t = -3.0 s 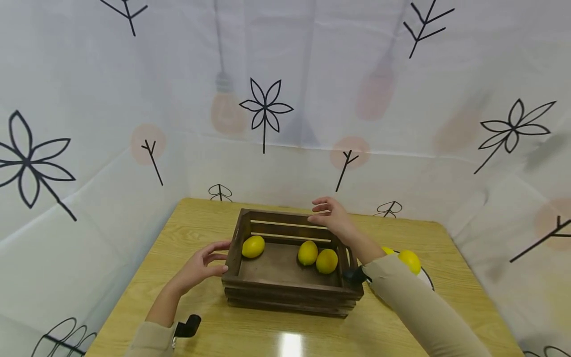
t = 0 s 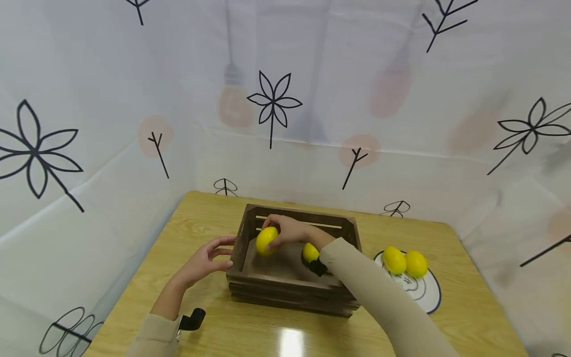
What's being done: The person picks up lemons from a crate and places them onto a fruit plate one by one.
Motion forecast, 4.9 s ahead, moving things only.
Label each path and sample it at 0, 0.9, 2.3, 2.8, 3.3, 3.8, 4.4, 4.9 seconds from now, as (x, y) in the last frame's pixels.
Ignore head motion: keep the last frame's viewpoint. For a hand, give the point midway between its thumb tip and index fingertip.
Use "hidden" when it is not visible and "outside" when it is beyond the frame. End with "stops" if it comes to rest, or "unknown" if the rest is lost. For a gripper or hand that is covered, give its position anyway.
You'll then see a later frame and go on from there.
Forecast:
yellow lemon: (268, 241) (296, 214) (363, 229) (383, 237) (400, 250) (409, 266) (428, 281) (433, 288)
right hand: (273, 240) (304, 210) (371, 225) (391, 234) (408, 247) (416, 261) (439, 273) (444, 277)

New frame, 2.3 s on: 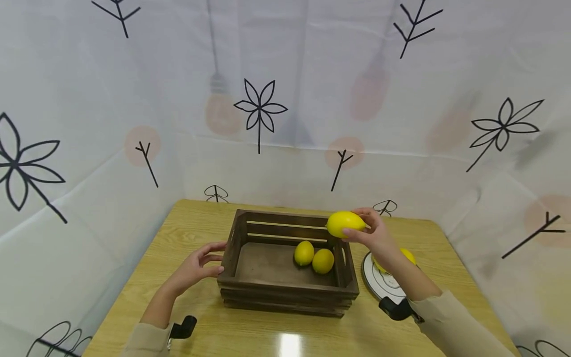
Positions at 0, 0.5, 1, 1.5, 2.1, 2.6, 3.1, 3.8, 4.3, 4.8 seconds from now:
yellow lemon: (345, 225) (364, 232) (380, 244) (390, 258) (409, 272) (415, 280) (416, 281) (412, 277) stops
right hand: (356, 223) (375, 230) (392, 243) (401, 256) (423, 268) (429, 272) (434, 275) (441, 263) (420, 246) (401, 233)

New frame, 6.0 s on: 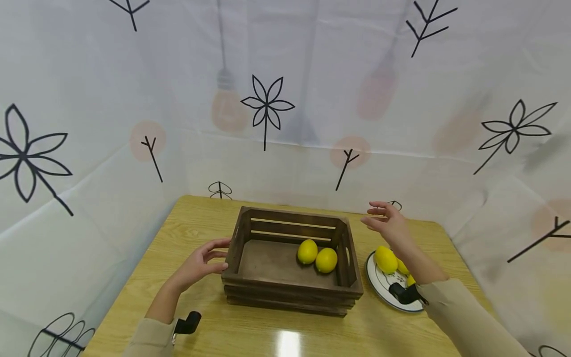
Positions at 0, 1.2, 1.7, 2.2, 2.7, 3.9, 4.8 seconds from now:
yellow lemon: (307, 251) (307, 251) (307, 251) (307, 251) (306, 252) (283, 251) (291, 218)
right hand: (375, 211) (336, 205) (318, 214) (309, 232) (308, 245) (288, 250) (299, 216)

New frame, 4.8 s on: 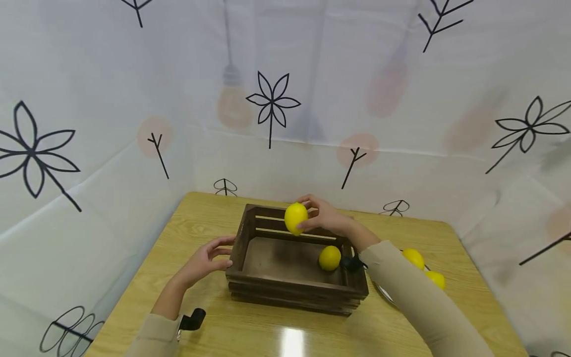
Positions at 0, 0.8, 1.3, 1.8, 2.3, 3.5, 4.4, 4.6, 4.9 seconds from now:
yellow lemon: (296, 218) (335, 206) (356, 214) (373, 224) (382, 242) (392, 276) (393, 280) stops
right hand: (304, 215) (345, 201) (367, 210) (386, 219) (395, 238) (408, 273) (413, 282) (419, 283) (420, 277)

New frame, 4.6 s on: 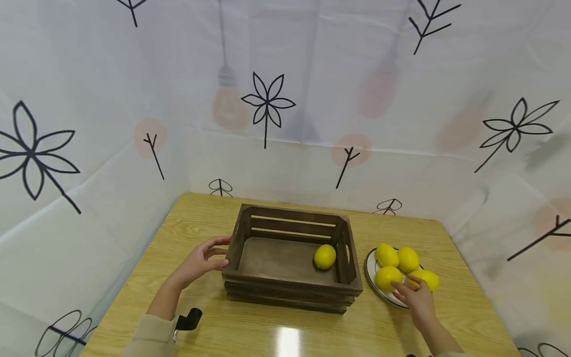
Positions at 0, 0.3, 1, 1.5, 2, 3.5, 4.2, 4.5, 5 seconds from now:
yellow lemon: (325, 257) (325, 257) (325, 257) (325, 257) (325, 257) (325, 257) (325, 257) (324, 256) (294, 268)
right hand: (412, 280) (413, 273) (405, 251) (397, 238) (385, 227) (330, 211) (317, 238) (316, 245) (303, 253)

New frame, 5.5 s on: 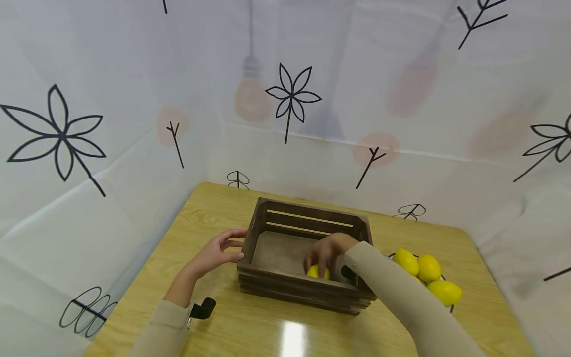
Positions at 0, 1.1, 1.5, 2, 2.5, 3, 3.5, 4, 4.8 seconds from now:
yellow lemon: (318, 273) (315, 224) (327, 233) (357, 228) (387, 231) (403, 246) (425, 266) (437, 286) (433, 300)
right hand: (323, 276) (326, 228) (340, 234) (372, 233) (401, 237) (417, 254) (439, 272) (451, 294) (448, 304)

